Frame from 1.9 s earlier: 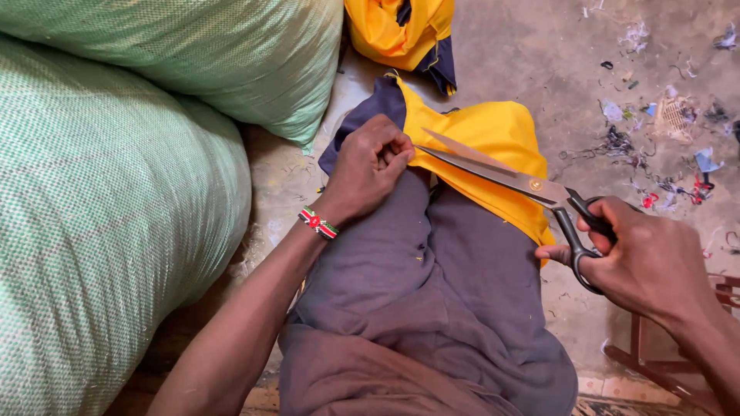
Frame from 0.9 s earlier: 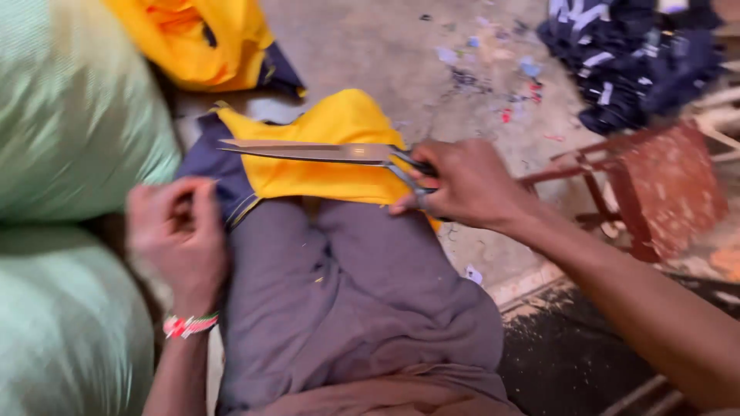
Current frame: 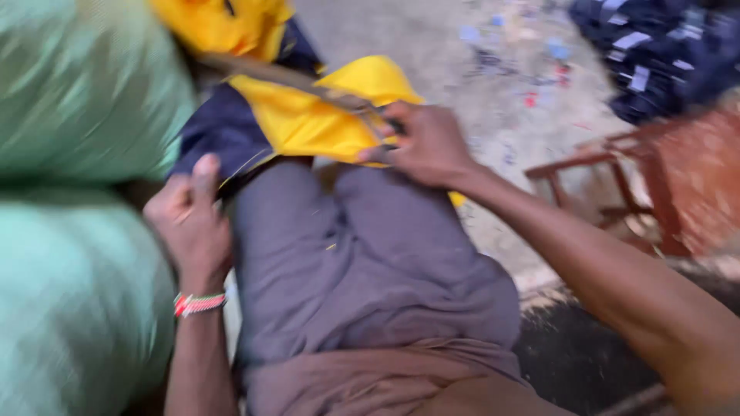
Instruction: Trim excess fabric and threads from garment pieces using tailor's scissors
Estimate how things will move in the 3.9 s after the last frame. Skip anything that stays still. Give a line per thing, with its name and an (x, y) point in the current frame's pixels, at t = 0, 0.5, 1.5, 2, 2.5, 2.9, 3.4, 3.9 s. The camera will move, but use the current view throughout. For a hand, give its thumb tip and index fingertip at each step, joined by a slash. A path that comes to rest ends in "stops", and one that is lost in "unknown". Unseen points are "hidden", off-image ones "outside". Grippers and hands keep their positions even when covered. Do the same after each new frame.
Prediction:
tailor's scissors with black handles: (341, 101) (381, 158) (386, 150) (370, 160) (304, 160) (381, 125) (334, 131) (320, 121)
yellow and navy garment: (295, 121) (281, 140) (264, 147) (271, 147) (266, 137) (259, 145) (278, 130) (270, 139)
left hand: (209, 169)/(205, 216) (194, 205)/(206, 195) (216, 240)/(218, 235) (199, 212)/(201, 213) (197, 201)/(192, 201) (180, 189)/(170, 184) (229, 184)/(195, 199) (195, 200)/(175, 147)
right hand: (362, 162)/(390, 138) (435, 198)/(443, 169) (451, 182)/(450, 169) (419, 206)/(436, 163) (357, 174)/(382, 141) (429, 170)/(446, 136) (376, 169)/(400, 134) (357, 170)/(392, 135)

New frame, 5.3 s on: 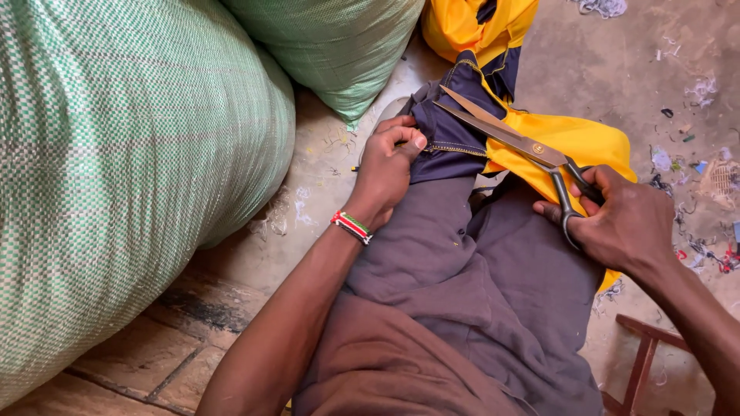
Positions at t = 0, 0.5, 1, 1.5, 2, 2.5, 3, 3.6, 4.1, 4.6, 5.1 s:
tailor's scissors with black handles: (538, 149) (569, 181) (551, 180) (546, 176) (543, 172) (535, 170) (568, 178) (548, 186) (533, 178) (512, 172) (506, 173)
yellow and navy garment: (515, 134) (525, 146) (519, 146) (510, 141) (517, 136) (513, 137) (523, 139) (520, 142) (517, 140) stops
left hand: (423, 143)/(427, 149) (430, 141)/(435, 152) (428, 139)/(432, 153) (420, 133)/(426, 149) (420, 136)/(424, 148) (421, 137)/(425, 150) (421, 155)/(439, 130) (431, 142)/(427, 141) (425, 146)/(429, 140) (417, 147)/(422, 138) (415, 147)/(422, 146)
right hand: (542, 210)/(590, 195) (610, 242)/(635, 218) (609, 224)/(629, 210) (607, 204)/(629, 208) (613, 204)/(620, 205) (597, 198)/(612, 206) (584, 239)/(635, 229) (575, 243)/(626, 237) (557, 232)/(607, 214) (525, 224)/(585, 209) (534, 222)/(583, 209)

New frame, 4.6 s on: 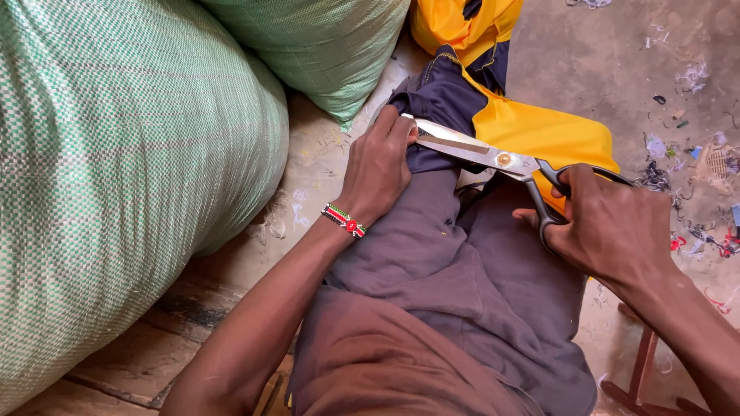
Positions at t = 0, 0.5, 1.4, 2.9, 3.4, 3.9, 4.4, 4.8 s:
tailor's scissors with black handles: (504, 159) (498, 160) (541, 170) (532, 171) (525, 170) (526, 168) (518, 173) (533, 137)
yellow and navy garment: (505, 127) (502, 128) (510, 130) (510, 134) (507, 132) (507, 129) (505, 133) (498, 140)
left hand: (406, 140)/(411, 130) (404, 139)/(411, 138) (411, 134)/(412, 134) (414, 136)/(419, 133) (407, 140)/(414, 135) (405, 138)/(409, 135) (404, 139)/(409, 135) (339, 138)/(332, 141)
right hand: (520, 211)/(578, 192) (529, 208)/(577, 192) (575, 230)/(626, 214) (568, 230)/(624, 204) (554, 232)/(617, 199) (557, 227)/(613, 195) (551, 226)/(604, 200) (529, 209)/(574, 205)

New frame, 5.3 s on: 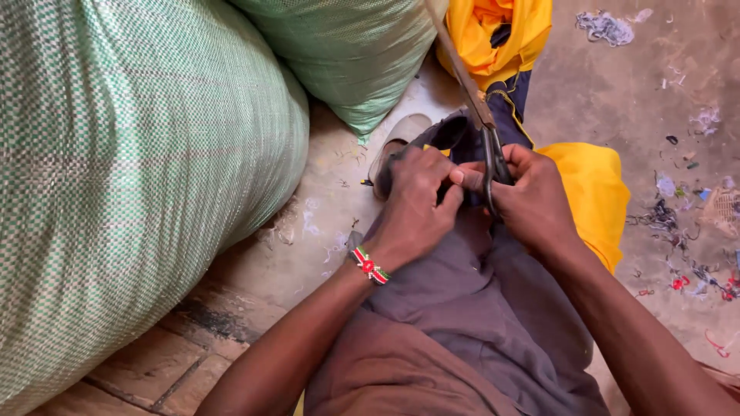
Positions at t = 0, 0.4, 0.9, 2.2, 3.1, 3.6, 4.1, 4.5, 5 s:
tailor's scissors with black handles: (481, 106) (496, 88) (523, 85) (502, 86) (500, 88) (504, 89) (583, 174) (595, 172) (583, 171)
yellow and navy garment: (549, 168) (530, 148) (524, 163) (519, 163) (516, 162) (519, 162) (511, 175) stops
left hand: (462, 186)/(459, 183) (441, 154)/(490, 105) (469, 172)/(476, 144) (470, 165)/(467, 147) (462, 164)/(470, 154) (461, 158)/(459, 158) (448, 152)/(447, 154) (446, 150)/(448, 149) (443, 159)/(449, 155)
right hand: (460, 179)/(480, 174) (481, 172)/(499, 161) (495, 155)/(515, 147) (481, 153)/(496, 146) (478, 154)/(493, 147) (480, 156)/(495, 149) (616, 250)/(651, 224) (647, 249)/(685, 220) (675, 224)/(680, 204)

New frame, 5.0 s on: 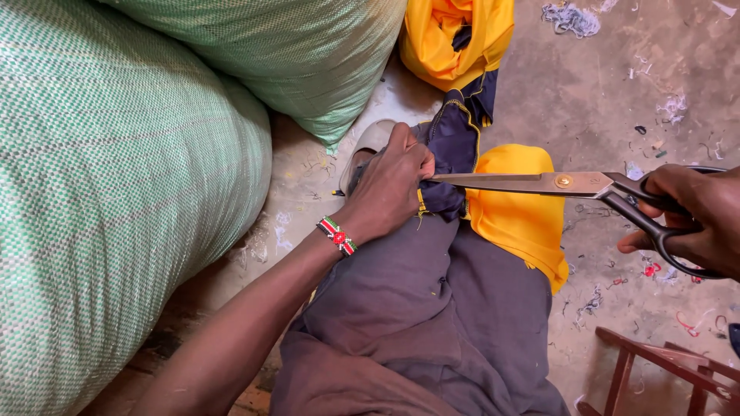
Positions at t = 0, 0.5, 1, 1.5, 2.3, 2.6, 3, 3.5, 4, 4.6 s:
tailor's scissors with black handles: (563, 183) (561, 184) (541, 183) (537, 177) (510, 170) (469, 94) (455, 90) (484, 126) (535, 212) (529, 246)
yellow and navy garment: (488, 196) (486, 194) (485, 193) (482, 190) (485, 187) (478, 198) (483, 189) (476, 173) (494, 198) (504, 192)
left hand: (415, 179)/(420, 176) (409, 159)/(411, 166) (401, 156)/(405, 164) (400, 155)/(403, 163) (376, 147)/(380, 155) (349, 152)/(342, 126) (408, 175)/(414, 167) (424, 194)/(427, 198) (467, 211)/(445, 154) (486, 245)/(470, 211)
right hand: (654, 239)/(660, 221) (616, 266)/(648, 228) (588, 257)/(633, 228) (583, 256)/(628, 217) (559, 234)/(603, 218) (464, 172)/(483, 171) (435, 181)/(459, 170) (449, 223)/(479, 204) (529, 296)/(559, 283) (515, 328)/(564, 301)

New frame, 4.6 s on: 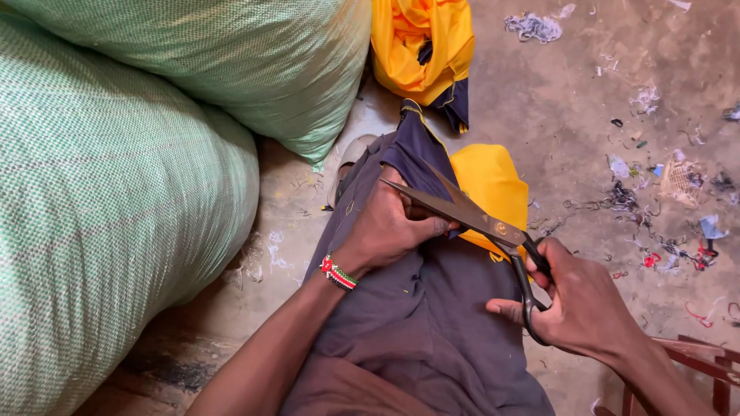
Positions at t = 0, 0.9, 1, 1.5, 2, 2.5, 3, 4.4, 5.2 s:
tailor's scissors with black handles: (498, 230) (488, 229) (484, 224) (485, 223) (488, 214) (496, 221) (493, 231) (496, 228) (499, 227)
yellow and navy garment: (465, 179) (457, 175) (457, 174) (452, 176) (453, 171) (467, 173) (454, 168) stops
left hand: (449, 229)/(431, 199) (429, 218)/(437, 196) (431, 219)/(437, 199) (421, 208)/(426, 190) (426, 200)/(428, 171) (439, 206)/(434, 166) (421, 199)/(415, 161) (428, 206)/(429, 171) (432, 204)/(432, 176)
right hand: (492, 310)/(537, 280) (481, 314)/(522, 279) (477, 309)/(520, 274) (478, 306)/(522, 276) (491, 286)/(528, 280) (488, 297)/(530, 280) (491, 313)/(533, 292) (493, 306)/(535, 288) (496, 300)/(540, 289)

